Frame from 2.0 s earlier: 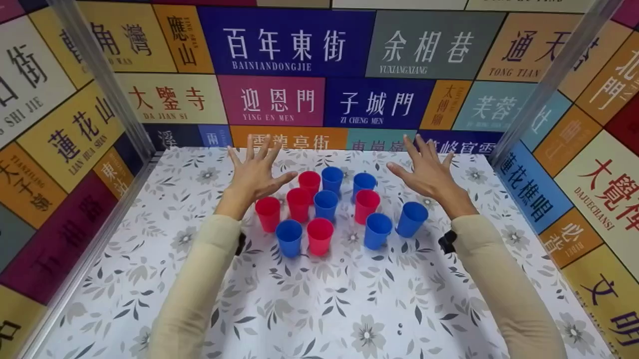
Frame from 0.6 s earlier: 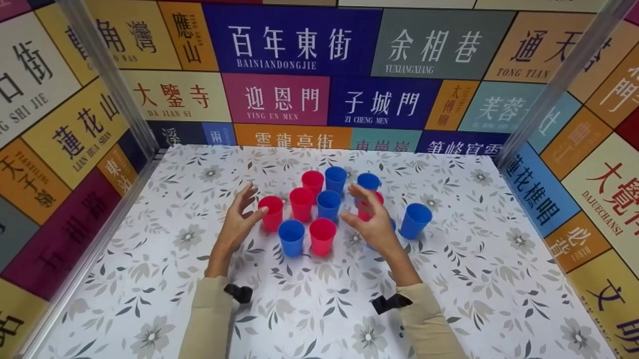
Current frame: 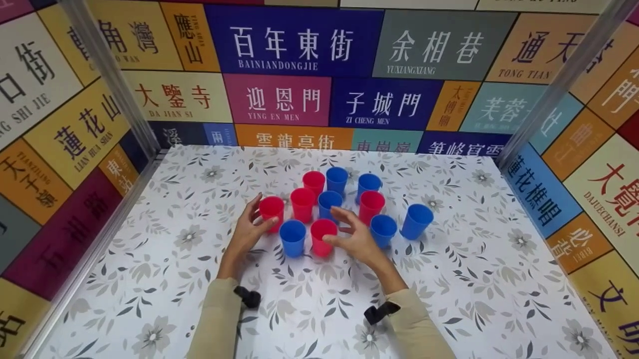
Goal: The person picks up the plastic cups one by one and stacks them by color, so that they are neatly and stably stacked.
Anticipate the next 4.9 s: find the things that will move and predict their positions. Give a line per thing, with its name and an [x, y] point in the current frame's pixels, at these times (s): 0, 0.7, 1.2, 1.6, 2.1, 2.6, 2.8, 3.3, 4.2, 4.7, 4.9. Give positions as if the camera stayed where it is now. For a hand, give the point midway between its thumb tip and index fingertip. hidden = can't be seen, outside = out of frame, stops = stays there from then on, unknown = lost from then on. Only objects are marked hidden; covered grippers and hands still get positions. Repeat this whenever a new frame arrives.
red plastic cup: [323, 237] [323, 237] [326, 234] [326, 218] [309, 200] [286, 190] [277, 187] [271, 193] [272, 207] stops
right hand: [335, 217] [326, 224] [329, 221] [328, 208] [312, 188] [287, 177] [279, 176] [272, 180] [279, 186] [316, 175] [339, 172]

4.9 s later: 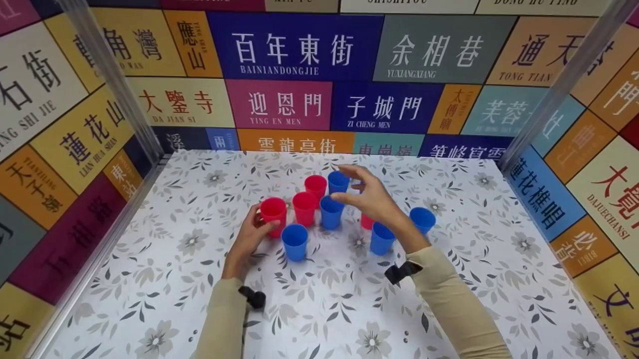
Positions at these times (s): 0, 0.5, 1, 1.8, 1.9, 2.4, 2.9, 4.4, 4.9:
red plastic cup: [366, 221] [366, 221] [366, 221] [366, 221] [366, 221] [373, 210] [375, 210] [351, 186] [324, 178]
right hand: [340, 176] [385, 184] [391, 190] [381, 191] [381, 192] [380, 196] [380, 198] [355, 170] [330, 163]

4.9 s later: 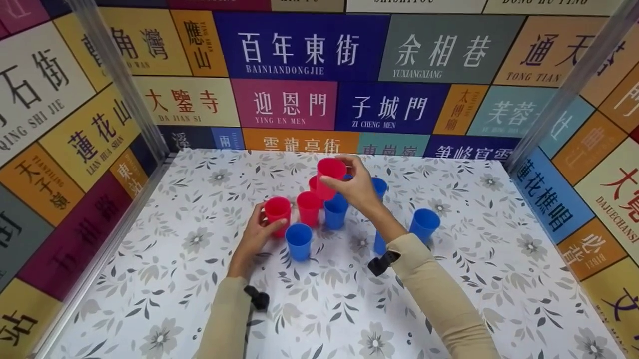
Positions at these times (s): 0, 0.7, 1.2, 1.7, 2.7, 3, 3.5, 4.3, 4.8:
red plastic cup: [329, 178] [290, 182] [280, 191] [277, 204] stops
right hand: [335, 163] [294, 167] [284, 177] [284, 185] [316, 184] [316, 188] stops

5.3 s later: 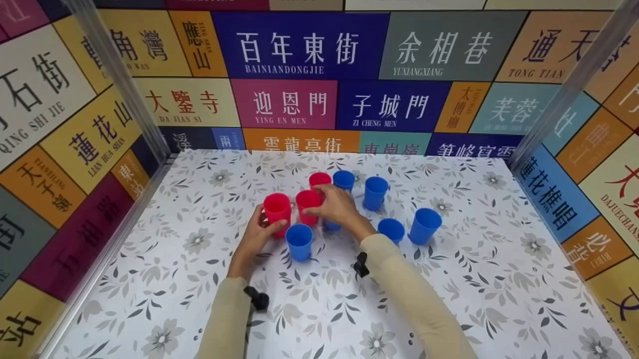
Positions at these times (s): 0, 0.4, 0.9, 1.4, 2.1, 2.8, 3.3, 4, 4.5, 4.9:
red plastic cup: [309, 206] [308, 207] [309, 206] [307, 197] [294, 184] [275, 187] [277, 205] stops
right hand: [315, 194] [314, 194] [315, 195] [314, 187] [299, 173] [280, 176] [285, 181] [310, 168] [324, 164] [325, 167]

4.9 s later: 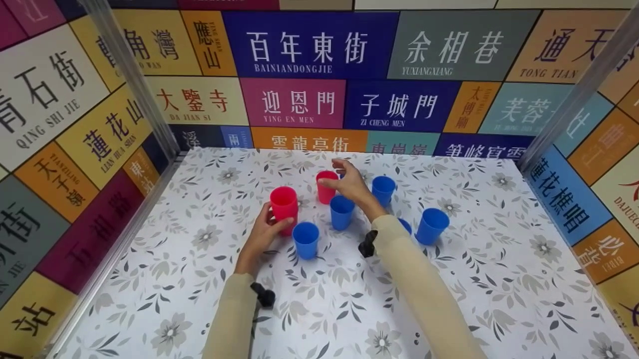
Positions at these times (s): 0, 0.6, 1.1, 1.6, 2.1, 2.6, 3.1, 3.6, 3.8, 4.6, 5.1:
red plastic cup: [326, 186] [326, 186] [326, 186] [326, 187] [325, 182] [318, 174] [306, 167] [287, 170] [282, 176] [283, 200] [283, 200]
right hand: [332, 165] [332, 169] [330, 172] [332, 175] [331, 170] [324, 160] [312, 151] [291, 156] [286, 161] [294, 177] [341, 181]

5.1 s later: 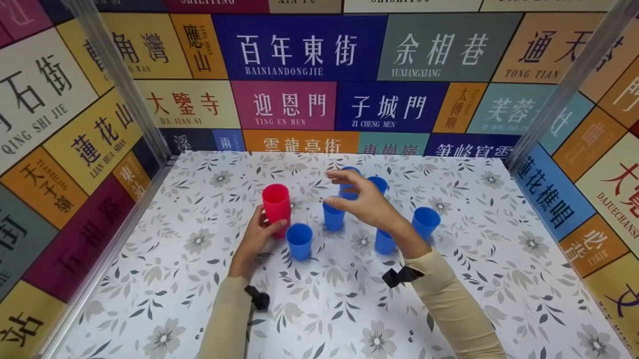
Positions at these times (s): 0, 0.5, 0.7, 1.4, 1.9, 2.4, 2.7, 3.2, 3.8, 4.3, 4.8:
left hand: [287, 206] [288, 205] [287, 206] [288, 205] [287, 206] [288, 205] [287, 207] [277, 213] [286, 225] [299, 229] [308, 230]
right hand: [333, 181] [395, 179] [414, 182] [443, 199] [436, 212] stops

